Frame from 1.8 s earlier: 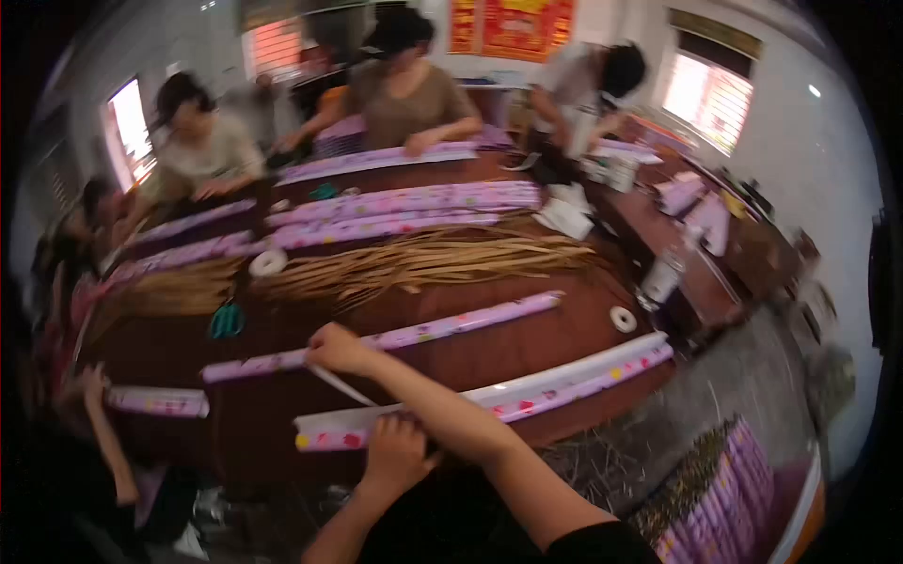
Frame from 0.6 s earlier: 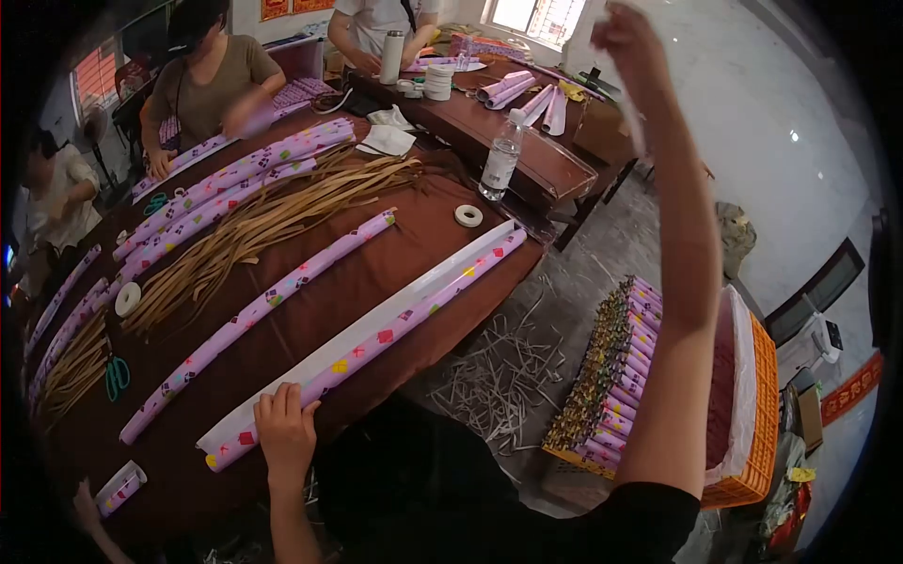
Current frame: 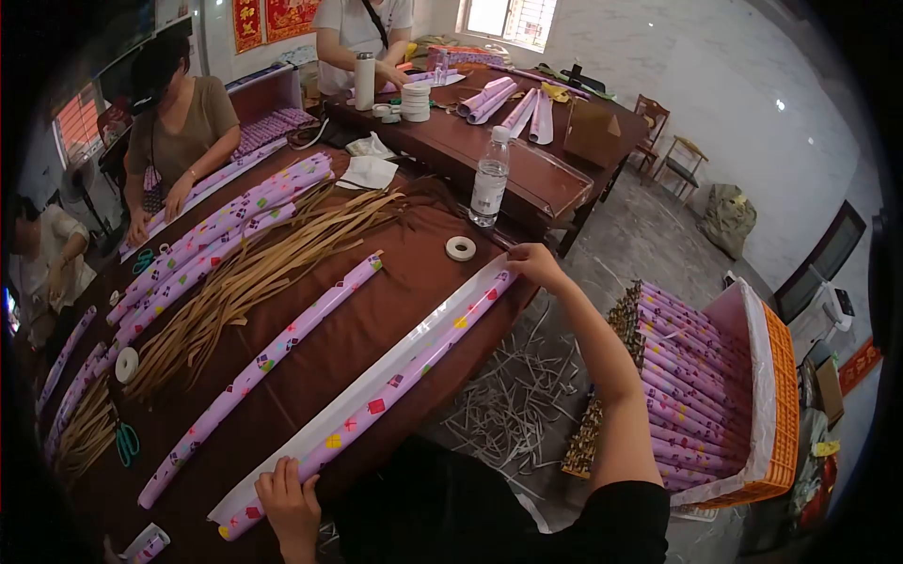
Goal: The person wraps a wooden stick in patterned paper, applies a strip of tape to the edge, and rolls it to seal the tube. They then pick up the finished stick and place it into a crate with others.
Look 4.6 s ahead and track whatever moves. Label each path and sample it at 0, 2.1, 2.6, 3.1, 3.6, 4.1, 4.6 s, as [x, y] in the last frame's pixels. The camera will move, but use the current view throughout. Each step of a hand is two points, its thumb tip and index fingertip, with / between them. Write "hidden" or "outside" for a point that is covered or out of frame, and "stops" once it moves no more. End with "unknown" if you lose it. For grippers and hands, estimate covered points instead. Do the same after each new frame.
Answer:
pink patterned wrapping paper roll: [378, 395] [390, 384] [315, 450] [309, 461] [307, 463] [312, 461] [315, 450]
right hand: [506, 265]/[506, 254] [613, 297]/[614, 294] [261, 443]/[245, 427] [215, 511]/[212, 518] [216, 509]/[208, 512] [217, 509]/[210, 514] [178, 409]/[172, 404]

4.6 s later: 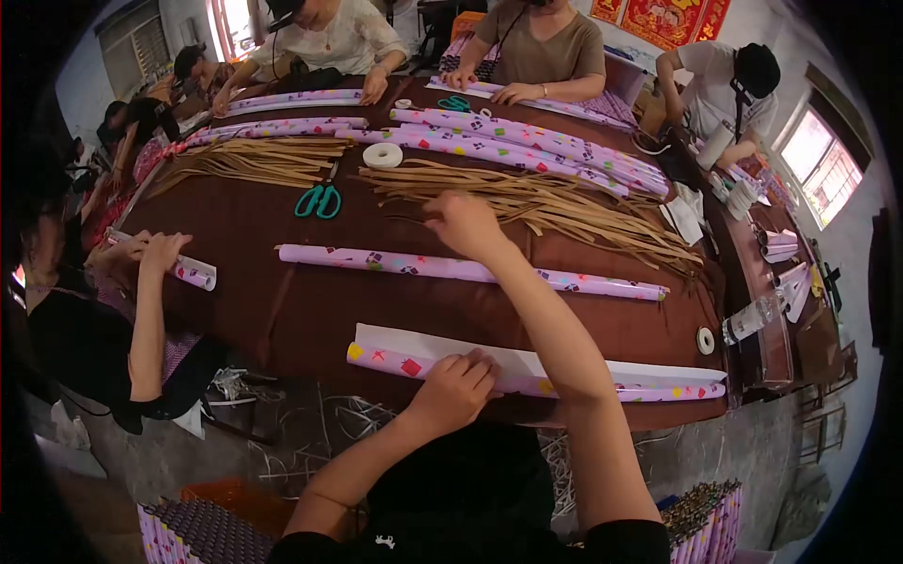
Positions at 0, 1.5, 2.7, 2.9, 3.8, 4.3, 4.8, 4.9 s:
pink patterned wrapping paper roll: [525, 375] [565, 384] [559, 373] [546, 375] [527, 368] [536, 356] stops
long brown paper strip: hidden [528, 363] [578, 371] [562, 355] [495, 356] stops
thin brown paper strip: hidden [609, 299] [664, 304] stops
left hand: [487, 395]/[494, 369] [497, 388]/[498, 367] [496, 392]/[495, 365] [499, 393]/[495, 365] [473, 366]/[479, 355] [415, 354]/[423, 331] [388, 355]/[394, 343] [389, 359]/[395, 347]
right hand: [432, 233]/[428, 222] [568, 359]/[555, 344] [705, 467]/[725, 429] [605, 454]/[597, 412] [484, 353]/[479, 364] [481, 351]/[481, 362] [479, 361]/[479, 365] [481, 367]/[481, 365]

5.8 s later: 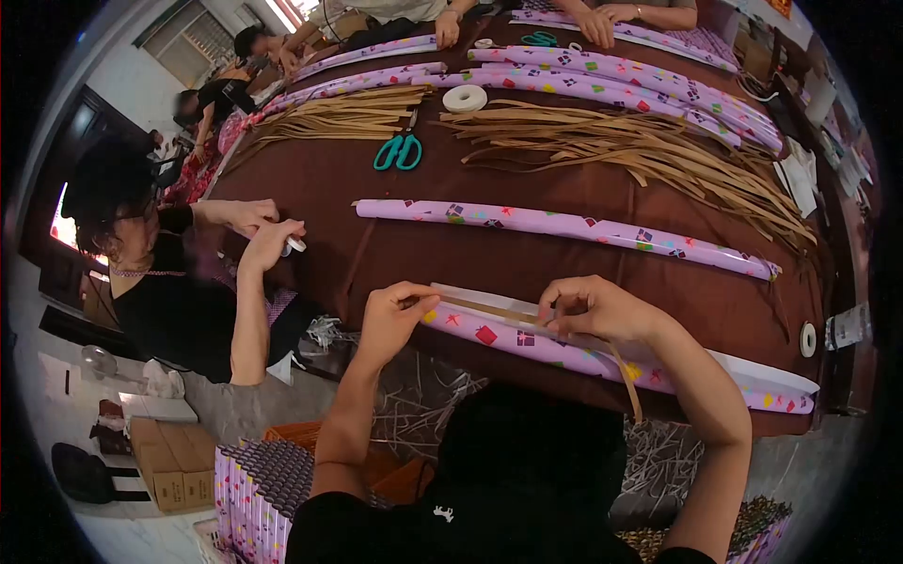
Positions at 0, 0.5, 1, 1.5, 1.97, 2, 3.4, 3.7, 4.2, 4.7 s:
pink patterned wrapping paper roll: [600, 358] [600, 358] [603, 354] [605, 353] [607, 355] [608, 354] [663, 363] [646, 358] [669, 362] [690, 364]
long brown paper strip: [553, 324] [553, 322] [555, 321] [558, 320] [560, 320] [560, 319] [648, 343] [632, 339] [649, 343] [664, 347]
left hand: [435, 301]/[436, 295] [434, 292]/[425, 283] [436, 288]/[426, 281] [436, 289]/[426, 282] [435, 287]/[430, 276] [437, 286]/[436, 275] [524, 344]/[533, 316] [524, 341]/[519, 315] [516, 342]/[504, 310] [504, 324]/[500, 304]
right hand: [551, 333]/[541, 329] [548, 330]/[537, 324] [547, 325]/[537, 319] [547, 325]/[538, 320] [548, 326]/[538, 319] [548, 326]/[538, 320] [693, 355]/[714, 335] stops

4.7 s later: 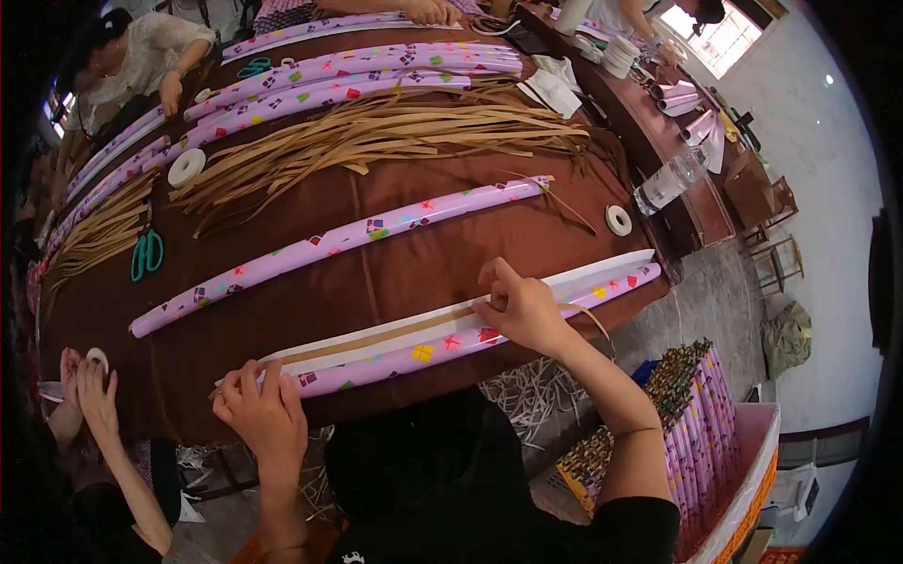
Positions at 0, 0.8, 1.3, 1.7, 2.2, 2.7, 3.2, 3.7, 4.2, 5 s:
pink patterned wrapping paper roll: [451, 338] [468, 334] [473, 335] [485, 332] [480, 331] [475, 336] [481, 337] [489, 346] [444, 347] [441, 345]
long brown paper strip: [444, 317] [466, 313] [472, 314] [482, 309] [480, 309] [474, 313] [478, 316] [485, 329] hidden hidden
left hand: [285, 380]/[272, 363] [453, 355]/[444, 321] [426, 372]/[422, 336] [415, 377]/[414, 342] [414, 377]/[412, 343] [415, 377]/[414, 344] [420, 380]/[419, 345] [429, 364]/[431, 337] [395, 367]/[403, 322] [390, 360]/[399, 327]
right hand: [478, 306]/[488, 282] [482, 306]/[494, 276] [652, 283]/[651, 283] [636, 266]/[636, 265] [623, 266]/[626, 262] [657, 247]/[667, 227] [512, 322]/[514, 310] [526, 346]/[517, 326] [524, 342]/[507, 330] [466, 372]/[452, 369]

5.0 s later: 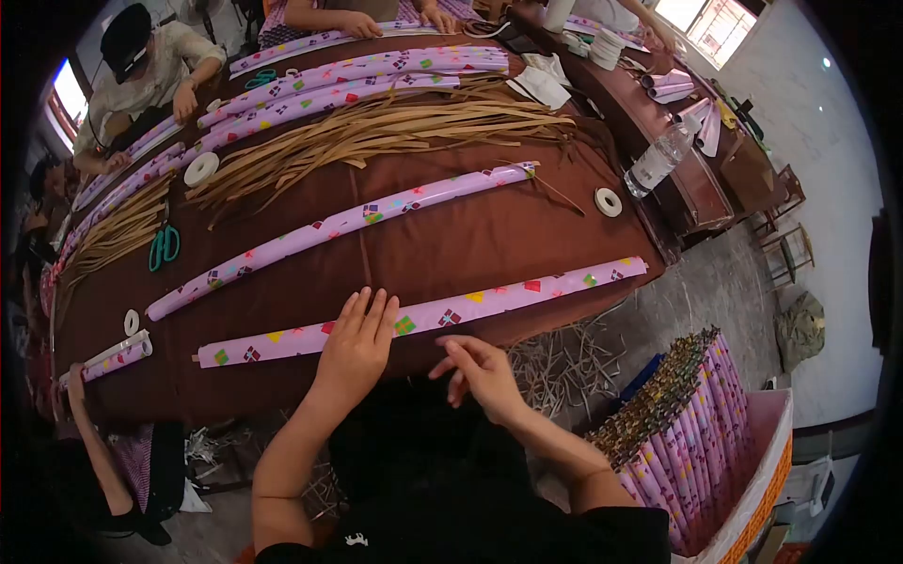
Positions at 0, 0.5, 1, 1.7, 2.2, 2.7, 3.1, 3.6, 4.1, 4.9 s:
pink patterned wrapping paper roll: [430, 316] [423, 319] [437, 315] [465, 313] [479, 307] [483, 307] [473, 315] [482, 313] [481, 308] [439, 309]
right hand: [453, 341]/[442, 340] [428, 321]/[413, 343] [455, 379]/[438, 339] [578, 285]/[565, 302] [616, 287]/[597, 295] [623, 282]/[609, 286] [647, 277]/[623, 304] [653, 292]/[647, 272] [647, 288]/[647, 269] [644, 274]/[643, 260]

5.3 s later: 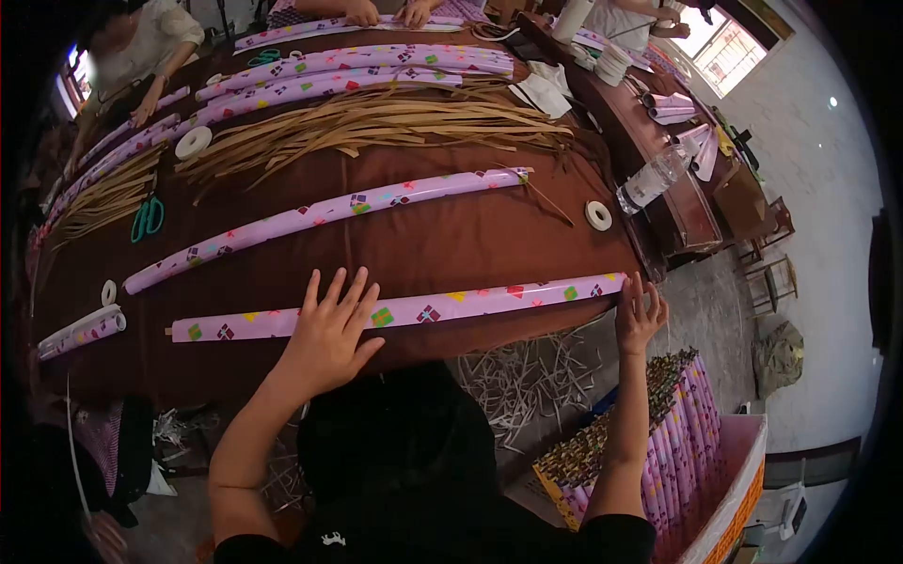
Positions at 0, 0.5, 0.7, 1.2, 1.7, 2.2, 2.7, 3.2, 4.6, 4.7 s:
pink patterned wrapping paper roll: [406, 310] [420, 310] [420, 309] [419, 308] [452, 304] [450, 304] [442, 302] [438, 301] [441, 301] [446, 300]
left hand: [373, 332]/[376, 287] [373, 325]/[376, 289] [372, 325]/[374, 289] [398, 307]/[383, 265] [433, 310]/[424, 261] [434, 310]/[424, 265] [437, 304]/[420, 263] [435, 300]/[417, 260] unknown
right hand: [628, 293]/[629, 278] [516, 308]/[520, 262] [439, 343]/[425, 298] [439, 350]/[422, 308] [478, 307]/[489, 265] [570, 300]/[554, 308] [552, 289]/[546, 307] [493, 332]/[503, 317] [486, 336]/[511, 288] [488, 336]/[512, 288]

